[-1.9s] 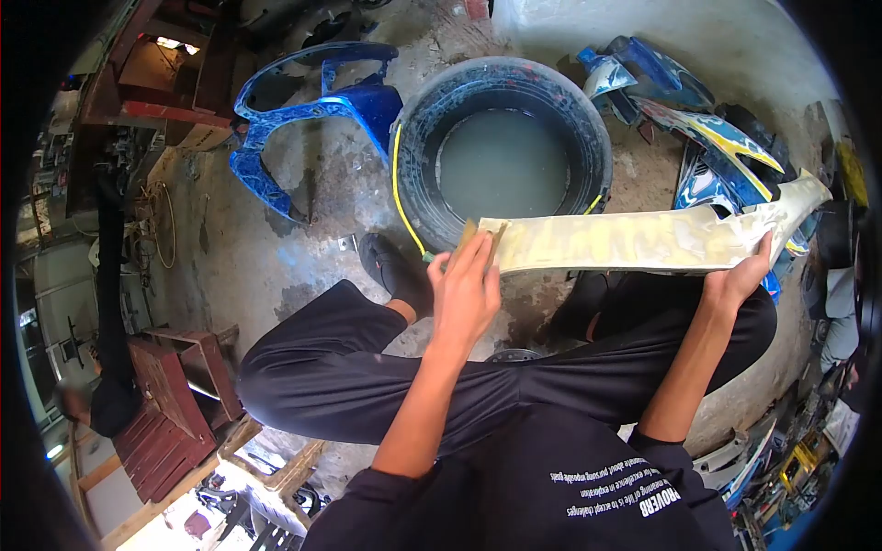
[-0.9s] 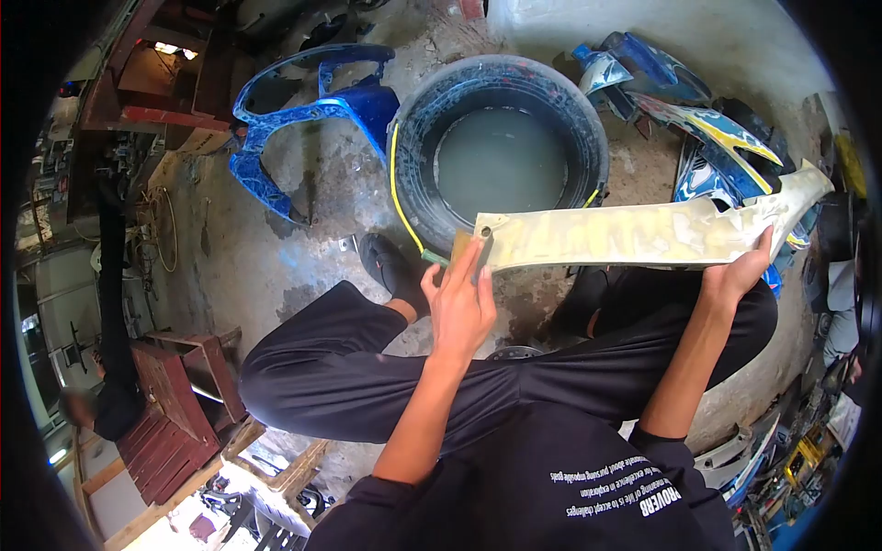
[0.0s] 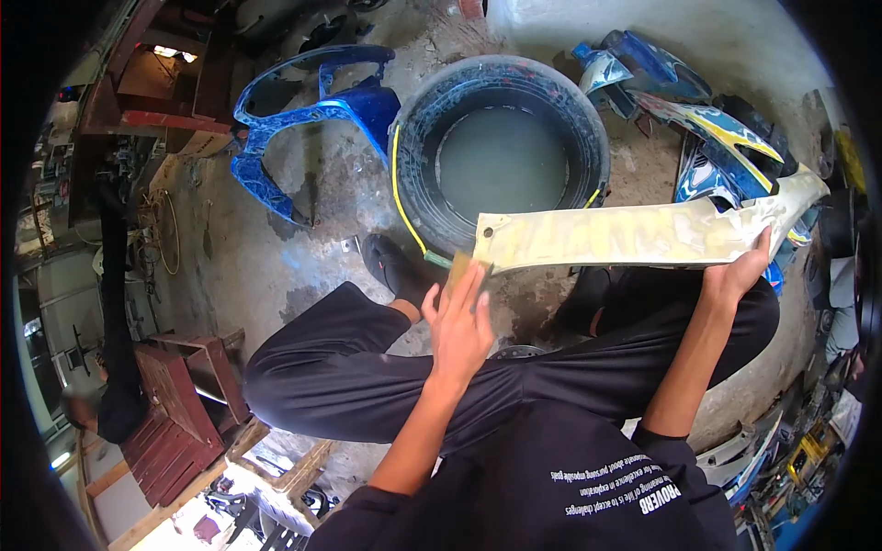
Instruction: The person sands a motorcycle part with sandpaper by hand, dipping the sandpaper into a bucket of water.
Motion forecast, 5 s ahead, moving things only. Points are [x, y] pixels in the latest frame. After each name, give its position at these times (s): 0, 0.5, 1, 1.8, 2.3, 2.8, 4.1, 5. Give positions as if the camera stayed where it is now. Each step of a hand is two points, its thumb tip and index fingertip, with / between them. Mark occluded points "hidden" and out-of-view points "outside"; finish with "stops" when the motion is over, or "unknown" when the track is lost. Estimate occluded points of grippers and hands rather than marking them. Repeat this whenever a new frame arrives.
folded tan sandpaper: [469, 271] [460, 279] [463, 264] [474, 274] [462, 271] [435, 269] [450, 262] [455, 263]
left hand: [484, 295]/[481, 268] [480, 299]/[476, 272] [480, 290]/[475, 264] [483, 290]/[476, 268] [470, 296]/[467, 267] [438, 303]/[436, 257] [467, 299]/[469, 261] [468, 290]/[470, 266]

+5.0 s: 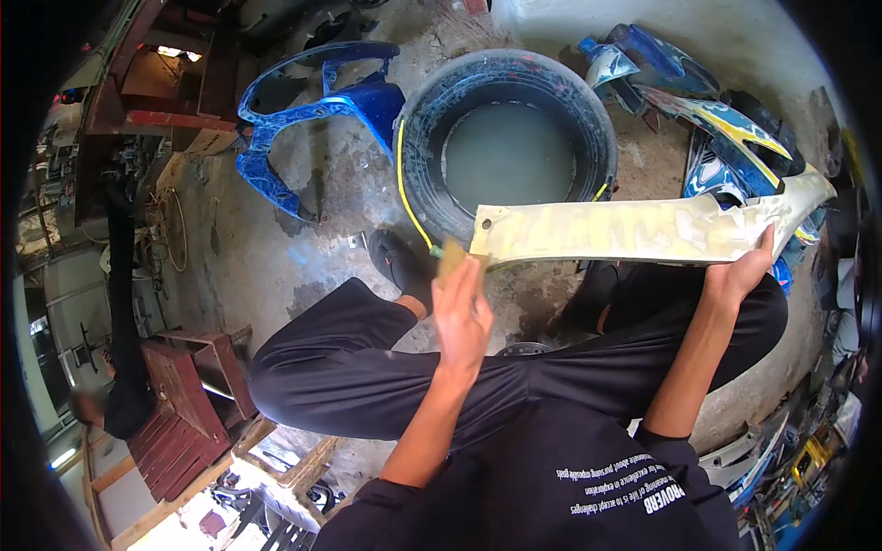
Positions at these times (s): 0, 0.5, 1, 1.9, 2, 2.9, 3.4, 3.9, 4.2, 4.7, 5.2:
folded tan sandpaper: [460, 259] [474, 264] [449, 256] [451, 256] [466, 260] [456, 263] [449, 262] [452, 254] [463, 250] [457, 239] [458, 225]
left hand: [473, 286]/[476, 262] [476, 291]/[483, 266] [469, 276]/[467, 257] [470, 284]/[469, 259] [471, 284]/[470, 261] [471, 284]/[470, 267] [477, 282]/[472, 262] [482, 270]/[474, 252] [476, 265]/[472, 248] [476, 262]/[476, 239] [485, 247]/[486, 229]

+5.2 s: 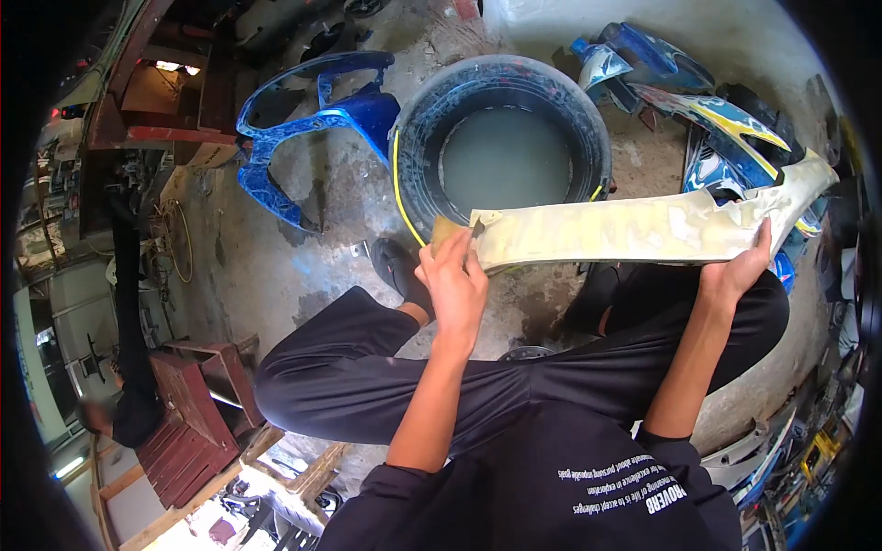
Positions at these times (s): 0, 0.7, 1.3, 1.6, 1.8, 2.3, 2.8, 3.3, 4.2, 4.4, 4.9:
folded tan sandpaper: [453, 233] [455, 225] [476, 216] [453, 213] [457, 213] [465, 215] [480, 216] [487, 223] [445, 220] [446, 224] [438, 234]
left hand: [481, 253]/[481, 236] [479, 241]/[476, 226] [481, 233]/[483, 218] [485, 230]/[485, 219] [487, 233]/[486, 220] [484, 229]/[483, 217] [494, 236]/[496, 226] [494, 240]/[494, 229] [487, 245]/[495, 227] [470, 247]/[474, 229] [469, 260]/[470, 238]

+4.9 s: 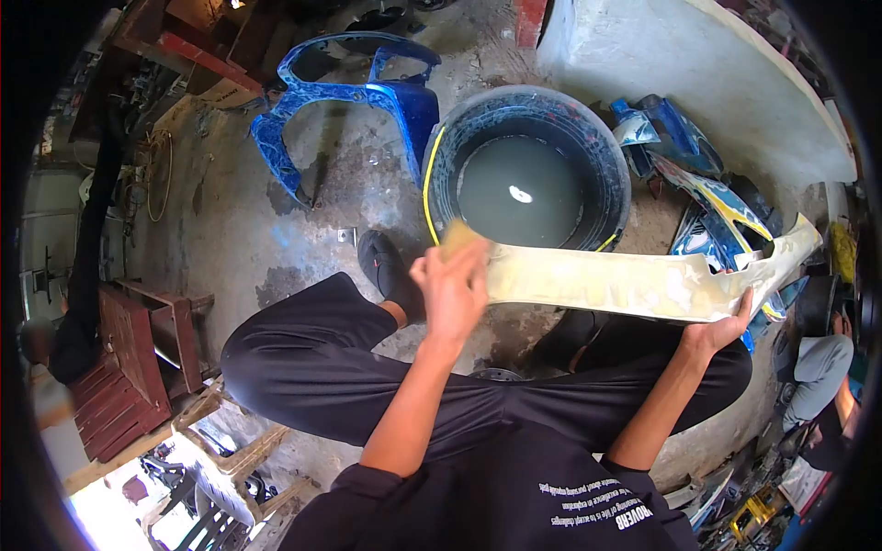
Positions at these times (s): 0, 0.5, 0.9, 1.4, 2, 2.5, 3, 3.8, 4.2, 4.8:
long cream motorcycle body panel: [645, 287] [642, 287] [641, 287] [640, 289] [643, 289] [642, 290] [641, 289] [643, 290] [659, 269] [691, 234]
folded tan sandpaper: [463, 240] [461, 241] [504, 270] [491, 280] [487, 279] [514, 288] [459, 275] [479, 287] [519, 229] [504, 209]
left hand: [486, 272]/[494, 252] [490, 274]/[497, 256] [500, 295]/[514, 273] [500, 304]/[507, 285] [505, 308]/[506, 289] [515, 320]/[525, 292] [489, 299]/[486, 274] [499, 309]/[493, 280] [536, 260]/[538, 234] [518, 200]/[510, 205]
right hand: [747, 291]/[741, 269] [746, 289]/[739, 269] [745, 288]/[738, 269] [743, 291]/[737, 271] [744, 292]/[737, 272] [743, 293]/[736, 274] [742, 291]/[736, 273] [742, 292]/[735, 274] [759, 306]/[753, 278] [660, 234]/[659, 219]

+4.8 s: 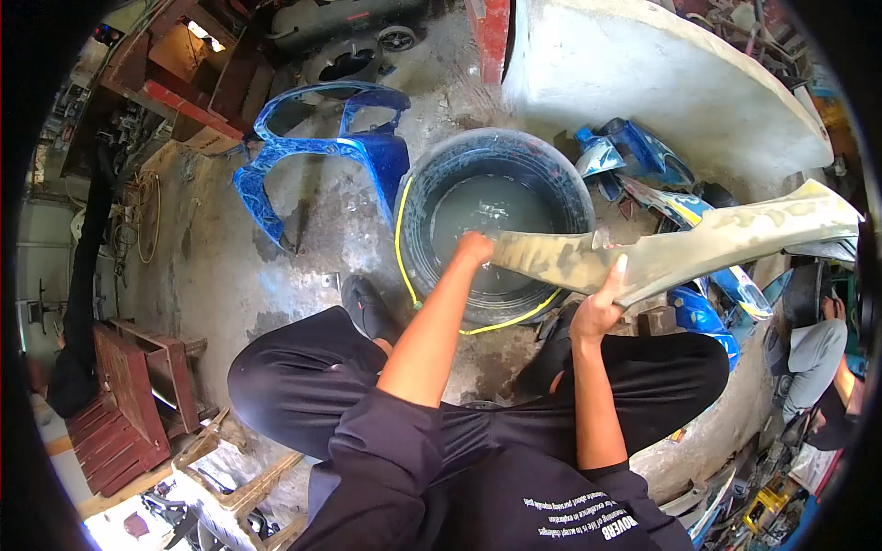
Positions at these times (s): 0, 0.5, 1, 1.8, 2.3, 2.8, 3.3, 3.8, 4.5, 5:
long cream motorcycle body panel: [653, 259] [660, 264] [656, 263] [658, 264] [651, 300] [657, 314] [631, 321] stops
folded tan sandpaper: [477, 248] [518, 246] [500, 241] [528, 259] [515, 267] [470, 280] [475, 290] [477, 290] [451, 283] [477, 299]
left hand: [489, 239]/[482, 243] [542, 245]/[536, 243] [525, 238]/[515, 245] [551, 267]/[547, 252] [538, 297]/[539, 265] [491, 295]/[487, 282] [491, 315]/[487, 293] [481, 312]/[487, 285] [449, 298]/[445, 277] [492, 329]/[496, 305]
right hand: [621, 264]/[621, 249] [627, 265]/[620, 251] [627, 267]/[620, 250] [636, 261]/[620, 240] [726, 317]/[712, 282] [744, 328]/[730, 307] [732, 329]/[714, 306] stops

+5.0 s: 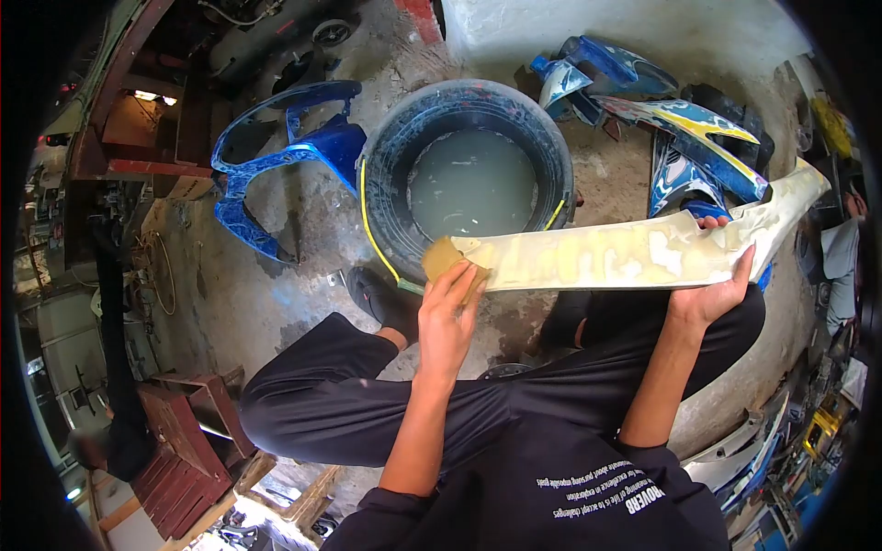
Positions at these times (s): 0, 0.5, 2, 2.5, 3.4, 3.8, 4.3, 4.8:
folded tan sandpaper: [452, 263] [466, 267] [466, 268] [453, 268] [470, 273] [443, 271] [458, 279] [445, 294]
left hand: [476, 291]/[473, 265] [481, 292]/[477, 268] [493, 303]/[483, 261] [479, 298]/[477, 269] [482, 296]/[485, 276] [472, 293]/[476, 274] [479, 307]/[481, 287] [472, 310]/[460, 284]

